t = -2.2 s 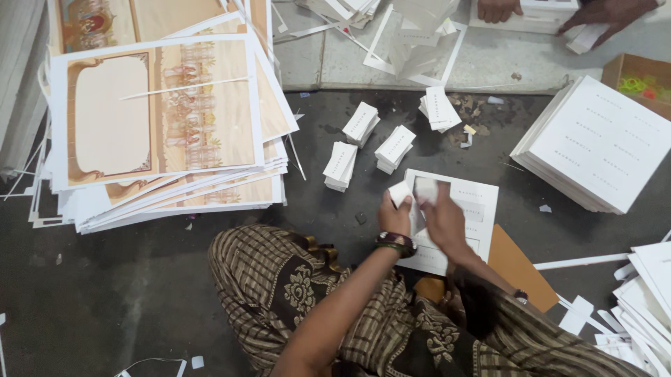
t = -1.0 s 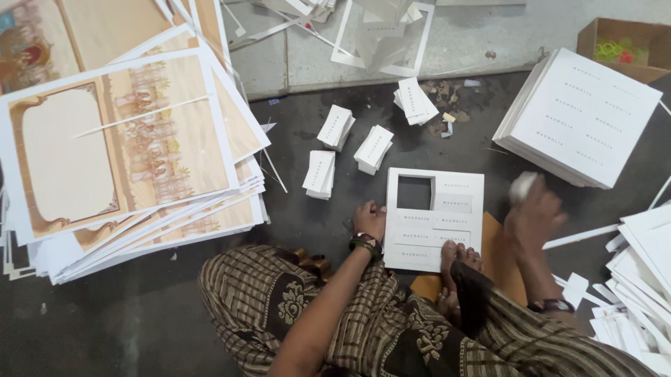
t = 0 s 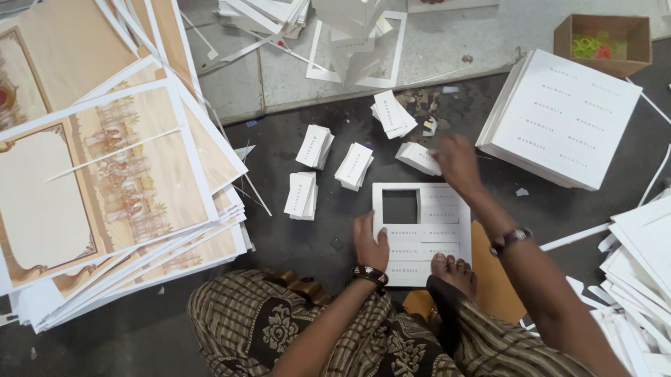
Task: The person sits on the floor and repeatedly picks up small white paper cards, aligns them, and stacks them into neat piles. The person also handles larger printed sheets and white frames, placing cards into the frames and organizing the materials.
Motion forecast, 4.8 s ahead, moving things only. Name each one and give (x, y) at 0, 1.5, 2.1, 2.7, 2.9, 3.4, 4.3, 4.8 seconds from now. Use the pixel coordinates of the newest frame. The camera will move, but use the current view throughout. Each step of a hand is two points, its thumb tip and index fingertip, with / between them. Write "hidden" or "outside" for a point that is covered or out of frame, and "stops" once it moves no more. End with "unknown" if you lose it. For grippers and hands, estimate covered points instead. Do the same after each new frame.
bundle of small white cards: hidden (430, 194) (406, 225) (410, 208) (404, 214) (435, 151) (416, 147) (426, 150)
left hand: (382, 231)/(373, 213) (429, 196)/(416, 188) (400, 210)/(395, 208) (390, 202)/(384, 200) (384, 195)/(388, 192) (385, 208)/(371, 205) (386, 218)/(375, 211) (384, 215)/(378, 208)
right hand: (433, 151)/(437, 141) (461, 173)/(461, 177) (409, 223)/(410, 214) (422, 202)/(424, 199) (412, 210)/(410, 204) (426, 151)/(423, 136) (415, 163)/(424, 122) (403, 236)/(409, 211)

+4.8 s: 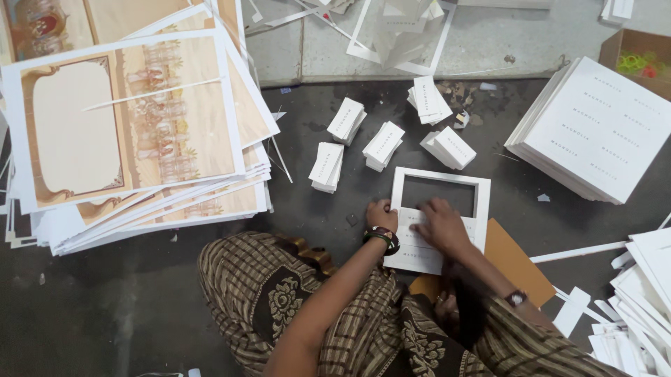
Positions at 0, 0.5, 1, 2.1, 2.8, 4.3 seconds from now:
bundle of small white cards: hidden hidden (413, 219) (415, 215) (414, 215) (420, 200)
left hand: (396, 206)/(392, 199) (403, 200)/(392, 197) (404, 192)/(398, 202) (407, 228)/(397, 207) (405, 231)/(394, 213) (400, 193)/(412, 190)
right hand: (413, 228)/(423, 205) (414, 227)/(421, 209) (415, 231)/(424, 215) (414, 220)/(429, 213) (414, 223)/(424, 212) (427, 200)/(422, 195)

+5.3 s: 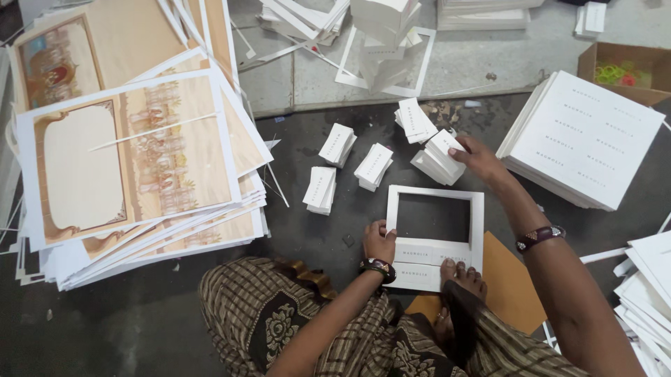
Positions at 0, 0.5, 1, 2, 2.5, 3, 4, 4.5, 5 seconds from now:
white die-cut sheet stack (card frame): (434, 240) (437, 238) (441, 227) (444, 225) (439, 226) (438, 237) stops
bundle of small white cards: hidden hidden hidden (429, 238) (420, 230) (417, 242) (418, 229) (451, 206) (453, 170)
bundle of small white cards: hidden hidden hidden hidden hidden hidden hidden (424, 240) (412, 222)
left hand: (394, 229)/(385, 222) (402, 232)/(387, 226) (407, 224)/(390, 218) (412, 220)/(390, 208) (404, 221)/(390, 211) (401, 231)/(387, 223) (390, 232)/(383, 224) (425, 250)/(416, 227) (413, 229)/(408, 211)
right hand: (446, 147)/(448, 138) (415, 263)/(420, 237) (416, 254)/(424, 231) (431, 245)/(441, 235) (419, 238)/(437, 231) (420, 250)/(436, 242) (414, 242)/(428, 235) (446, 212)/(434, 221) (443, 181)/(433, 183)

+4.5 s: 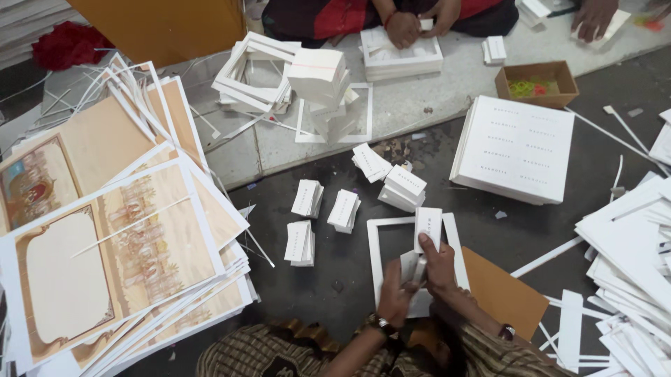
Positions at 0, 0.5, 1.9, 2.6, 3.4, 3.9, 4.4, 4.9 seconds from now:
white die-cut sheet stack (card frame): (417, 266) (417, 266) (417, 266) (417, 266) (419, 261) (421, 264) (432, 260) (429, 263)
bundle of small white cards: (428, 229) (415, 199) (406, 182) stops
bundle of small white cards: (411, 268) (395, 254) (407, 238) (353, 249) (343, 252) stops
bundle of small white cards: hidden hidden hidden hidden hidden (396, 304) (396, 288) (391, 286)
left hand: (413, 278)/(401, 257) (398, 260)/(389, 244) (373, 259)/(362, 252) (355, 243)/(341, 240) (392, 281)/(376, 276) (390, 284)/(378, 277) (393, 258)/(384, 259) (393, 258)/(382, 259)
right hand: (424, 237)/(417, 247) (409, 210)/(402, 212) (411, 248)/(408, 233) (415, 284)/(415, 261) (414, 309)/(410, 281) (411, 312)/(405, 283) (395, 293)/(401, 276) (387, 299)/(387, 281)

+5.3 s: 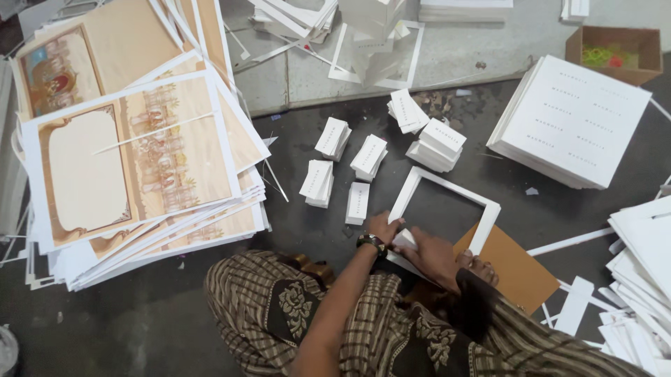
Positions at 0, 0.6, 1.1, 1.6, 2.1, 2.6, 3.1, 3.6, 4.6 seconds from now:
white die-cut sheet stack (card frame): (440, 228) (446, 225) (446, 227) (446, 227) (457, 233) (443, 233) (436, 230) outside hidden
bundle of small white cards: (405, 241) (362, 202) stops
bundle of small white cards: hidden (434, 261) (434, 261) (427, 257) (425, 257) (420, 257) (430, 237) (535, 306) (375, 206)
left hand: (405, 216)/(397, 219) (410, 218)/(394, 191) (410, 223)/(400, 217) (408, 223)/(398, 215) (417, 240)/(408, 227) (405, 235)/(398, 226) (389, 229)/(386, 214) (614, 191)/(604, 168) (350, 238)/(346, 231)
right hand: (401, 249)/(412, 234) (369, 196)/(371, 189) (418, 219)/(428, 215) (433, 271)/(439, 249) (426, 267)/(432, 248) (417, 263)/(423, 243) (412, 237)/(417, 220) (502, 297)/(488, 282) (374, 194)/(378, 193)

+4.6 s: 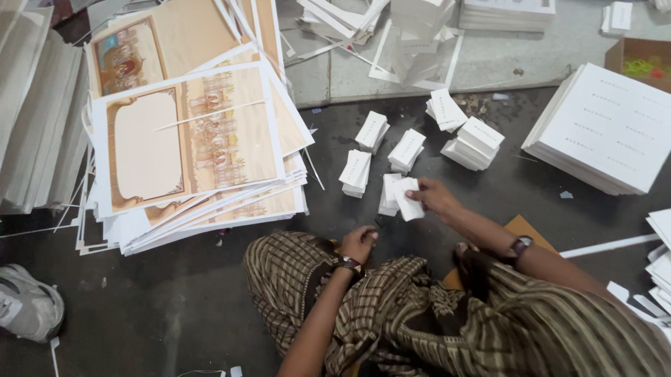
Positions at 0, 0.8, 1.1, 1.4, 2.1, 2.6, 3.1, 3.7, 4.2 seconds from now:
batch of white printed card sheets: (609, 127) (609, 127) (609, 127) (609, 127) (609, 127) (609, 127) (602, 131) (532, 222) (506, 205)
bundle of small white cards: (409, 199) (392, 195) stops
left hand: (376, 235)/(372, 228) (375, 205)/(368, 202) (373, 219)/(366, 216) (398, 258)/(395, 258) (394, 259)/(390, 256) (394, 259)/(391, 255) (408, 260)/(405, 256) (486, 217)/(483, 210) (450, 211)/(450, 199)
right hand: (404, 193)/(407, 193) (403, 194)/(402, 200) (415, 212)/(411, 215) (450, 222)/(450, 233) (634, 182)/(638, 192) (641, 183)/(641, 190) (621, 173)/(615, 179) (542, 276)/(521, 268) (533, 237)/(531, 227)

